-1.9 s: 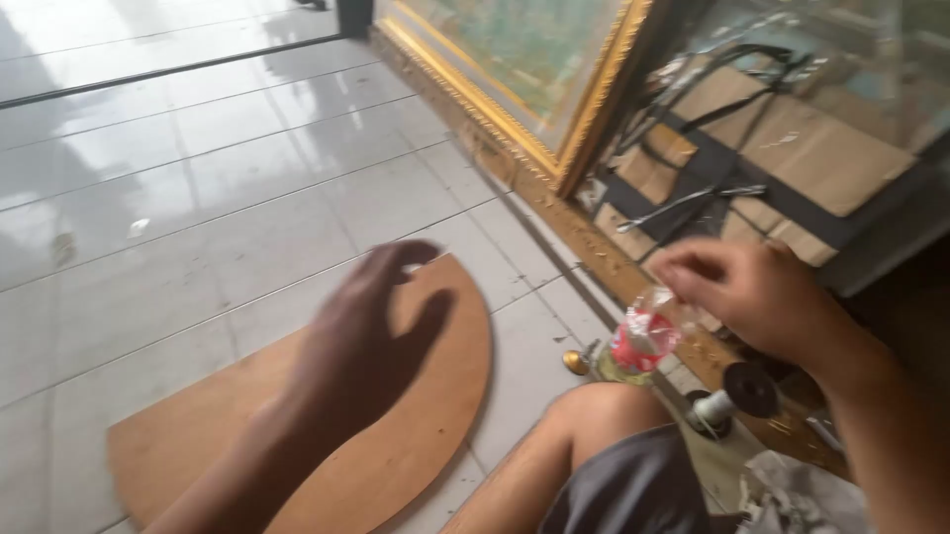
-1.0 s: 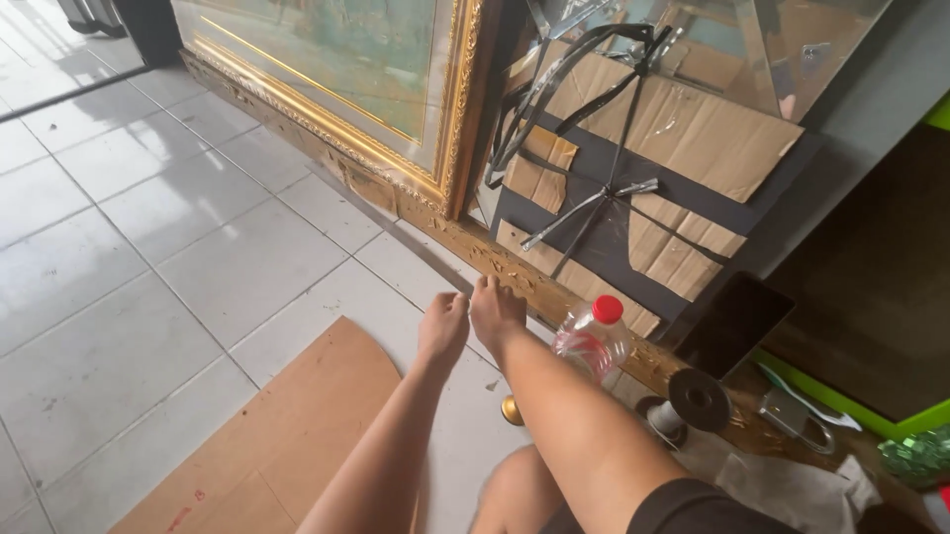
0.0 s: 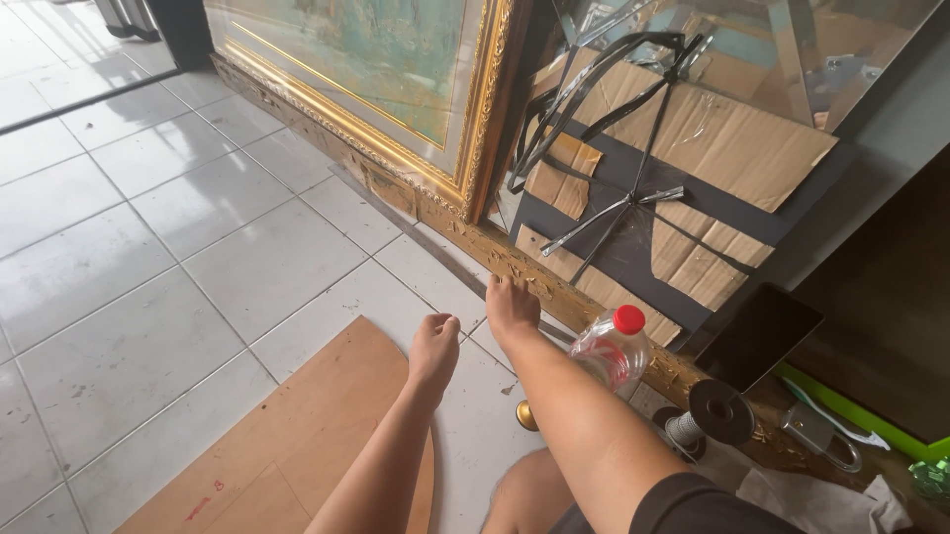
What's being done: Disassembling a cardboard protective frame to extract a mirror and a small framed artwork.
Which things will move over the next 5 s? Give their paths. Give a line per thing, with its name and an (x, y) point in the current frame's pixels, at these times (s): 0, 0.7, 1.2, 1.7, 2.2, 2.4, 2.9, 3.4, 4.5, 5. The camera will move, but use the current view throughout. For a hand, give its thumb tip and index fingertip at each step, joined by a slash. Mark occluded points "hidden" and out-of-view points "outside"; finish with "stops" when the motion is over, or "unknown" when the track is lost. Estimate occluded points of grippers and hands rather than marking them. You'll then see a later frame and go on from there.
black panel in cardboard wrapping: (653, 200) (653, 200) (653, 200) (637, 208) (632, 207) (628, 210) (378, 175) (268, 512) outside outside
knotted black plastic twine: (632, 197) (632, 197) (632, 197) (623, 201) (620, 207) (615, 208) (366, 193) (243, 482) outside (278, 515)
small metal cutter blade: hidden hidden hidden hidden hidden hidden hidden hidden (338, 488) (365, 447)
left hand: (456, 320)/(448, 318) (449, 294)/(440, 288) (564, 189)/(532, 178) (551, 123)/(517, 129) (559, 128)/(520, 137) (546, 118)/(508, 107) (127, 68)/(115, 123) outside outside (339, 479)/(329, 454)
right hand: (500, 289)/(498, 291) (538, 192)/(531, 201) (866, 87)/(846, 110) (777, 199)/(822, 180) (766, 208)/(778, 219) (770, 203)/(786, 206) (595, 29)/(627, 5) (278, 352)/(291, 338) (342, 493)/(341, 471) (368, 462)/(378, 417)

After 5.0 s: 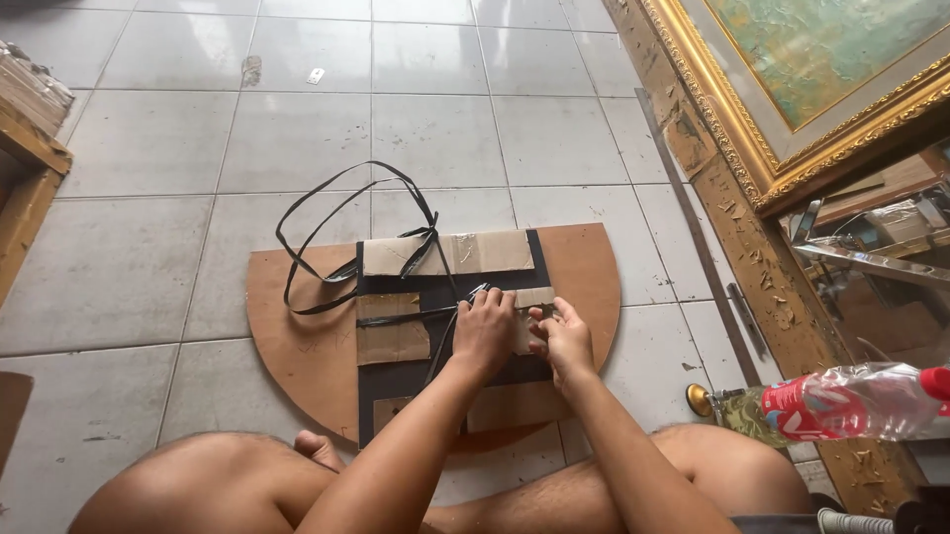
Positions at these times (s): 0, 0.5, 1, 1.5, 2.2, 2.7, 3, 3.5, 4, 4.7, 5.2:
knotted black plastic twine: (450, 310) (449, 317) (448, 318) (451, 311) (443, 313) (457, 303) (461, 294) (452, 300) (447, 292) (428, 334) (432, 319)
small metal cutter blade: (540, 313) (530, 305) (517, 302) (519, 306) (523, 309) (523, 299) (500, 287) hidden hidden (453, 360) (419, 390)
left hand: (506, 320)/(510, 298) (512, 313)/(508, 311) (512, 312)/(510, 310) (460, 267)/(464, 269) (513, 311)/(508, 309) (469, 313)/(436, 296) (469, 298)/(459, 288) (441, 275)/(449, 275) (427, 268)/(440, 273) (422, 366)/(412, 354) (420, 361)/(418, 364)
right hand: (540, 324)/(558, 301) (537, 314)/(538, 298) (526, 310)/(524, 298) (523, 319)/(527, 305) (527, 324)/(529, 306) (525, 306)/(528, 294) (504, 297)/(505, 276) (444, 260)/(426, 255) (473, 256)/(462, 242) (453, 369)/(453, 349) (445, 388)/(429, 393)

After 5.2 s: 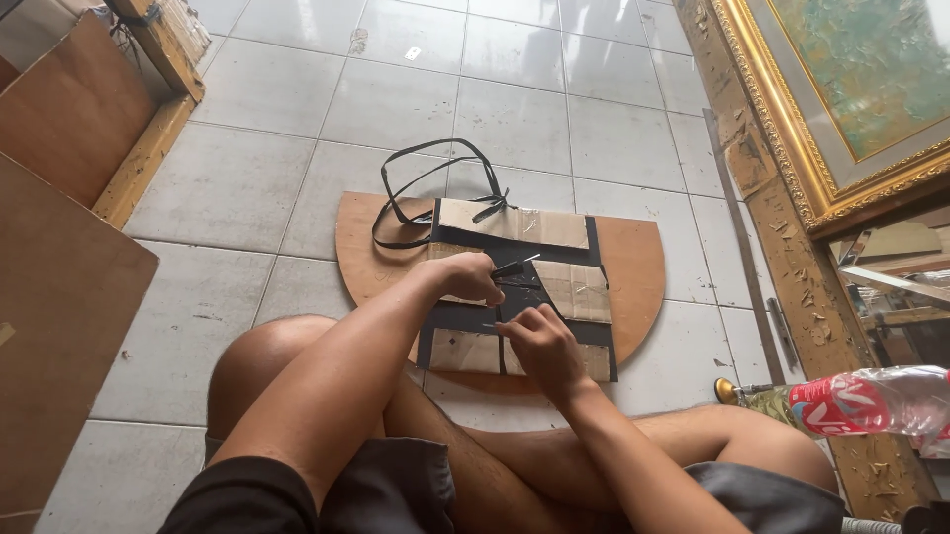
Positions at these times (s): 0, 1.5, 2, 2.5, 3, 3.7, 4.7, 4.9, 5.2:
knotted black plastic twine: (502, 274) (381, 200) stops
small metal cutter blade: (491, 325) (632, 278) (565, 320) (552, 312) (549, 281) (587, 285) (583, 289) hidden hidden
left hand: (497, 300)/(492, 304) (540, 276)/(549, 232) (545, 311)/(539, 271) (527, 302)/(529, 265) (528, 305)/(530, 269) (549, 301)/(546, 300) (563, 287)/(558, 286) (545, 280)/(539, 263) (547, 306)/(544, 270)
right hand: (513, 328)/(500, 329) (628, 286)/(633, 282) (568, 315)/(575, 312) (554, 313)/(560, 308) (552, 284)/(556, 275) (583, 298)/(589, 291) (553, 305)/(584, 290) (558, 303)/(576, 281) (558, 297)/(560, 287)

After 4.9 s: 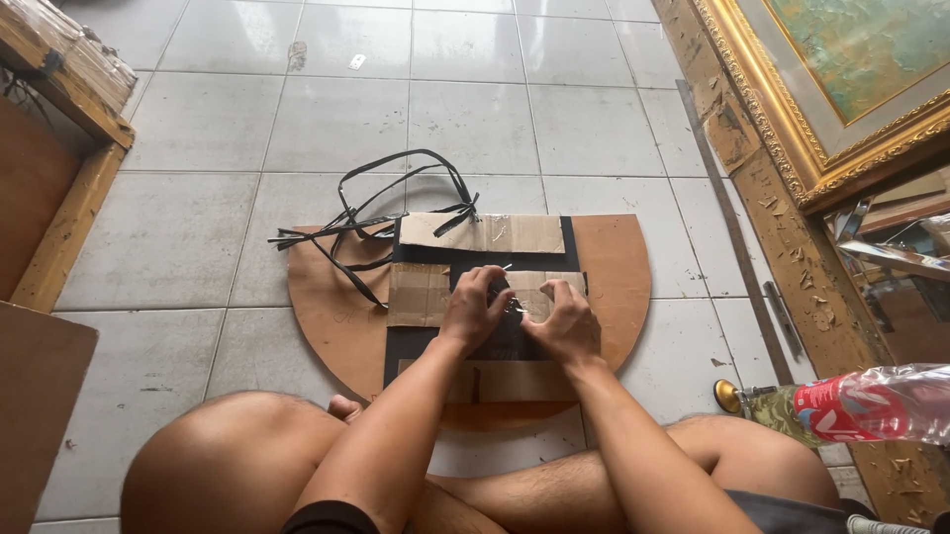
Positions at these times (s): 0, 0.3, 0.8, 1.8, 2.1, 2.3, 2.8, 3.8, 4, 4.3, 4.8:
left hand: (511, 293)/(502, 275) (518, 319)/(509, 282) (519, 311)/(508, 295) (510, 286)/(508, 289) (508, 287)/(508, 286) (507, 290)/(509, 287) (504, 284)/(507, 279) (453, 261)/(454, 257) (466, 257)/(468, 255) (467, 254)/(468, 252) (456, 251)/(455, 248)
right hand: (526, 317)/(544, 290) (529, 308)/(530, 297) (528, 309)/(542, 291) (524, 300)/(519, 293) (535, 290)/(528, 283) (562, 287)/(562, 280) (679, 287)/(695, 261) (625, 293)/(649, 302) (583, 273)/(623, 265) (523, 295)/(530, 263) (520, 301)/(511, 278)

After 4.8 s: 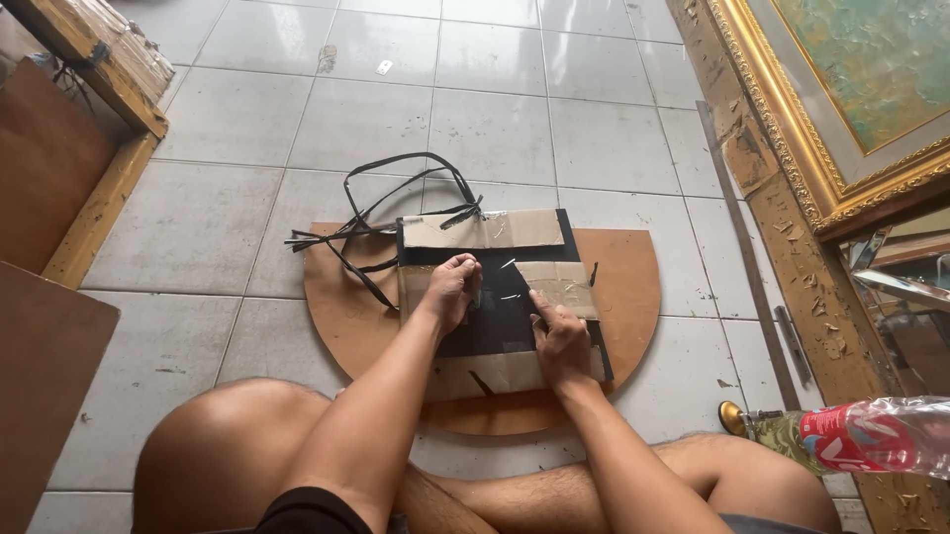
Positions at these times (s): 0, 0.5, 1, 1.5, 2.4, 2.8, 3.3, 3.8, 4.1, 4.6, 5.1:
small metal cutter blade: hidden hidden hidden hidden hidden hidden (538, 253) (522, 258) (513, 259) (524, 257) (557, 267)
left hand: (474, 260)/(473, 256) (455, 260)/(451, 255) (445, 211)/(455, 205) (493, 283)/(436, 249) (383, 300)/(376, 276) (479, 273)/(462, 268) (480, 231)/(476, 238) (479, 234)/(473, 240) (477, 233)/(473, 234) (474, 233)/(472, 230) (527, 261)/(518, 259)
right hand: (535, 313)/(528, 290) (539, 316)/(520, 301) (541, 313)/(523, 296) (546, 308)/(530, 294) (632, 313)/(640, 302) (602, 283)/(590, 267) (534, 259)/(540, 260) (520, 256)/(525, 258) (512, 256)/(517, 257) (523, 256)/(527, 258) (560, 271)/(563, 271)

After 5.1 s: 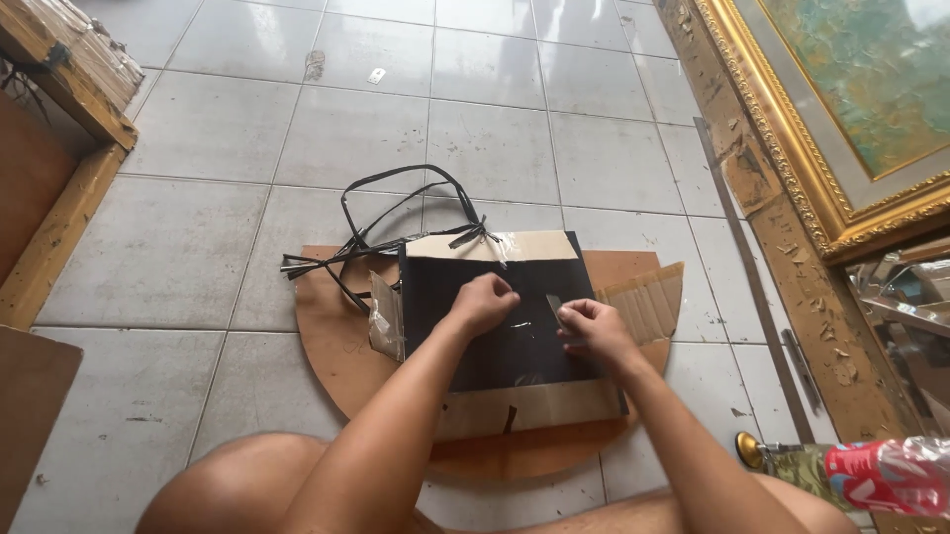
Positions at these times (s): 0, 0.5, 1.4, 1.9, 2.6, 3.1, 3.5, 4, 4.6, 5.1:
small metal cutter blade: (555, 306) (569, 339) (561, 343) (572, 317) (570, 302) (563, 303) (567, 288) (547, 254) (534, 253) (536, 252)
left hand: (521, 295)/(510, 291) (530, 378)/(501, 373) (516, 368)/(505, 352) (509, 306)/(513, 276) (517, 276)/(517, 277) (516, 276)/(518, 280) (513, 278)/(515, 284) (514, 280)/(510, 283) (513, 295)/(512, 292) (518, 298)/(518, 296)
right hand: (559, 311)/(561, 309) (576, 346)/(575, 340) (563, 351)/(562, 346) (575, 322)/(576, 318) (574, 308)/(573, 307) (568, 308)/(567, 306) (573, 295)/(571, 297) (550, 259)/(542, 258) (537, 259)/(534, 264) (537, 257)/(531, 260)

